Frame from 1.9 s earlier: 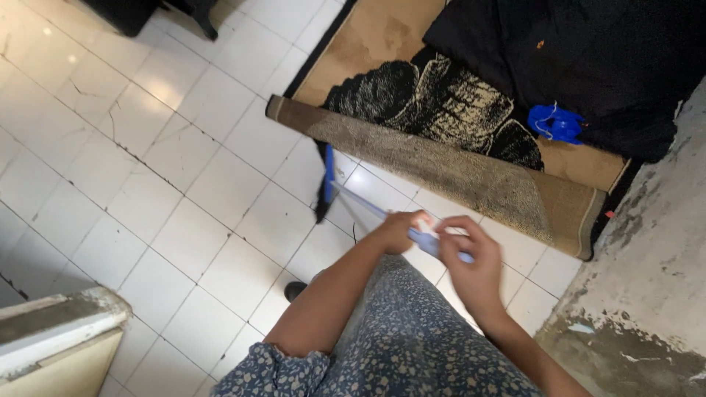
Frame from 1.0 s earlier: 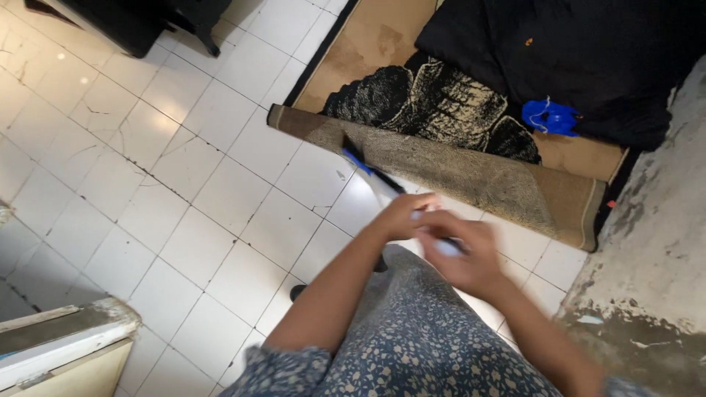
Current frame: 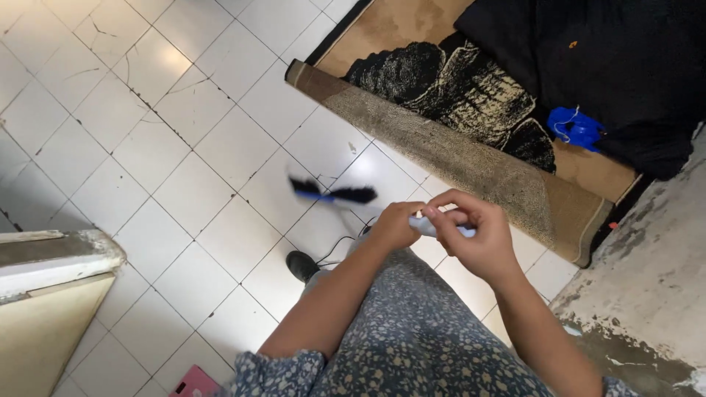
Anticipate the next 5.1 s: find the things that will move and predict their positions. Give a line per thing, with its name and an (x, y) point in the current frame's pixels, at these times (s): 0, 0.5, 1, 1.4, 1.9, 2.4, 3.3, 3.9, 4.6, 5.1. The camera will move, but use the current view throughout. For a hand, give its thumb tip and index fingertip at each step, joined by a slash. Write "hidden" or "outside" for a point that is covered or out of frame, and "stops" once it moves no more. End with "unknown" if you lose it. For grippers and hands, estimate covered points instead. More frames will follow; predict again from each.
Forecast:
broom with blue head, black bristles and pale handle: (344, 201) (328, 207) (328, 292) (312, 286) (332, 309) (376, 256) (378, 235) (355, 269) (345, 316) (352, 293)
left hand: (423, 227)/(427, 215) (384, 219)/(382, 216) (405, 284)/(403, 275) (378, 297)/(363, 294) (426, 309)/(424, 299) (440, 279)/(434, 266) (440, 235)/(436, 223) (412, 246)/(413, 240) (406, 284)/(408, 272) (413, 280)/(410, 276)
right hand: (431, 212)/(427, 213) (352, 262)/(351, 257) (393, 332)/(390, 328) (332, 357)/(335, 352) (424, 357)/(423, 355) (433, 306)/(429, 302) (450, 242)/(451, 253) (411, 285)/(400, 288) (390, 334)/(394, 338) (390, 321)/(391, 320)

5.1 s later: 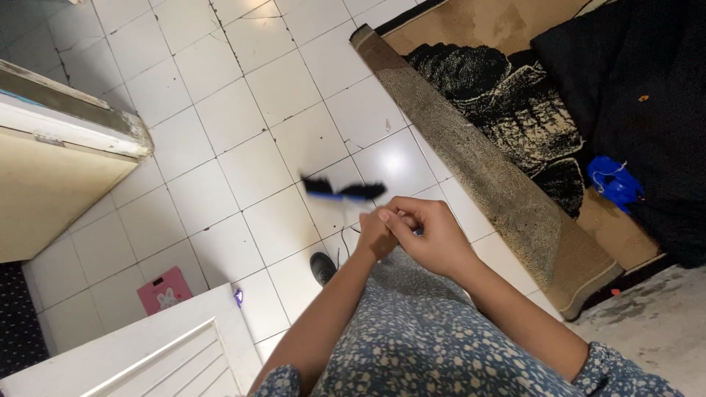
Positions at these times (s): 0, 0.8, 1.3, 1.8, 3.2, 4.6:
broom with blue head, black bristles and pale handle: (355, 201) (412, 161) (385, 205) (401, 202) (343, 205) (349, 223)
left hand: (411, 223)/(409, 221) (457, 220)/(453, 199) (480, 209)/(489, 196) (454, 212)/(459, 193) (403, 218)/(393, 219) (424, 227)/(419, 214)
right hand: (386, 219)/(385, 223) (441, 207)/(440, 204) (556, 163)/(542, 176) (470, 185)/(469, 190) (393, 254)/(400, 254) (390, 257)/(394, 252)

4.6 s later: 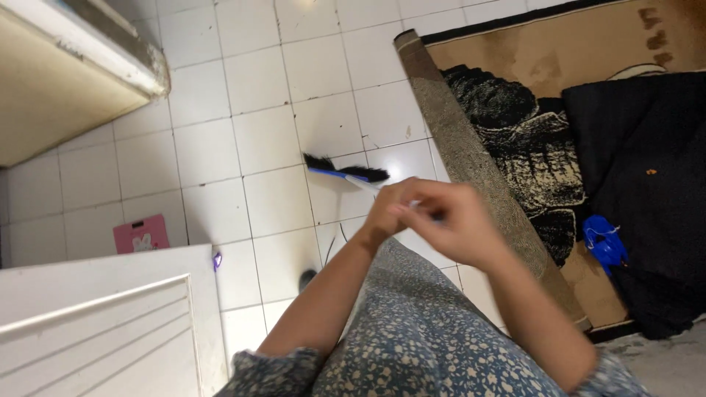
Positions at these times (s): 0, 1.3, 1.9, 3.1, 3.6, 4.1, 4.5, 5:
broom with blue head, black bristles and pale handle: (360, 184) (268, 251) (246, 268) (264, 262) (298, 262) (405, 219) (393, 241) (367, 227)
left hand: (429, 211)/(426, 198) (345, 268)/(349, 263) (326, 294)/(333, 277) (340, 292)/(346, 275) (377, 299)/(377, 289) (471, 260)/(464, 259) (477, 251)/(470, 251) (429, 234)/(420, 237)
right hand: (397, 216)/(402, 214) (341, 274)/(341, 270) (315, 304)/(315, 303) (358, 294)/(362, 290) (383, 312)/(384, 311) (457, 290)/(459, 285) (509, 262)/(507, 255) (414, 284)/(419, 284)

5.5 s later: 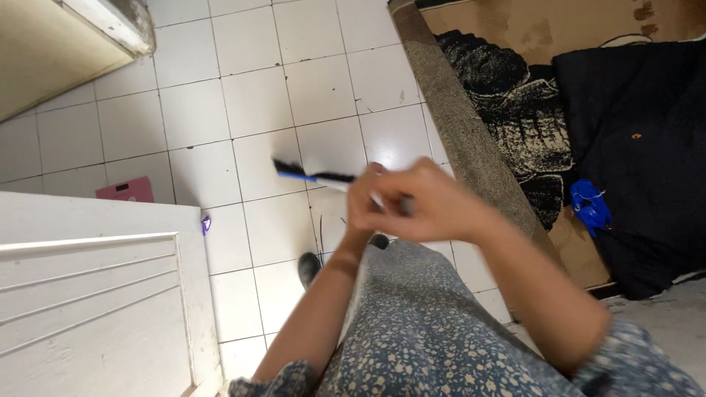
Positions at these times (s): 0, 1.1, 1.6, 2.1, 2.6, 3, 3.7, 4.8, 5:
broom with blue head, black bristles and pale handle: (331, 184) (260, 302) outside outside outside outside outside outside outside
left hand: (394, 185)/(390, 186) (339, 303)/(341, 302) outside outside outside outside outside outside outside
right hand: (370, 224)/(395, 222) (281, 368)/(287, 364) outside outside outside outside outside outside outside

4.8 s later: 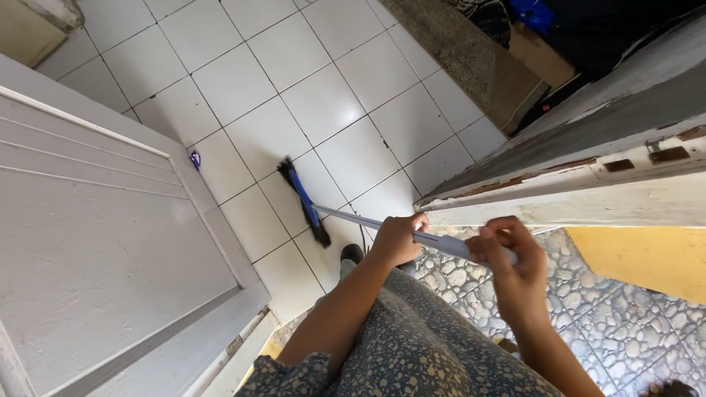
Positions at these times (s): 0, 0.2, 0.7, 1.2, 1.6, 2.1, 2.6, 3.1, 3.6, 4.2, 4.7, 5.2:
broom with blue head, black bristles and pale handle: (351, 217) (333, 230) (342, 214) (280, 186) (304, 79) (311, 37) outside (517, 23) (480, 42) (469, 48) (465, 4) (383, 43)
left hand: (420, 233)/(425, 228) (399, 243)/(403, 238) (410, 223)/(411, 218) (334, 205)/(335, 196) (363, 112)/(366, 108) (355, 84)/(361, 74) (456, 54)/(484, 34) (545, 99)/(554, 101) (492, 120)/(501, 121) (476, 117)/(485, 117) (492, 84)/(482, 86) (435, 93)/(442, 90)
right hand: (486, 234)/(481, 238) (465, 240)/(459, 243) (454, 219)/(452, 219) (357, 183)/(358, 187) (362, 58)/(363, 63) (382, 24)/(381, 28) outside (593, 10)/(593, 10) (555, 54)/(545, 46) (543, 68)/(530, 60) (517, 20)/(498, 17) (499, 35)/(484, 32)

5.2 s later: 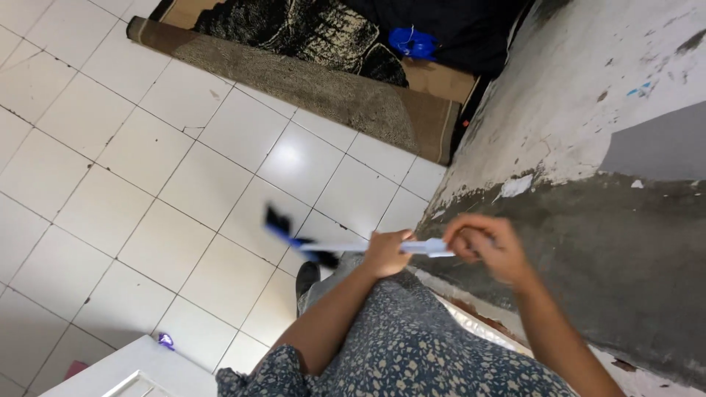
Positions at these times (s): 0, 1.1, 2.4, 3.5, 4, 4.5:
broom with blue head, black bristles and pale handle: (340, 247) (326, 228) (267, 200) (331, 213) (379, 211) (394, 191)
left hand: (410, 250)/(414, 238) (393, 245)/(402, 228) (343, 214)/(334, 195) (394, 223)/(403, 212) (439, 240)/(447, 230) (452, 232)/(459, 211)
right hand: (464, 234)/(450, 242) (433, 250)/(420, 253) (301, 246)/(310, 245) (431, 199)/(429, 212) (499, 208)/(493, 217) (492, 219)/(486, 228)

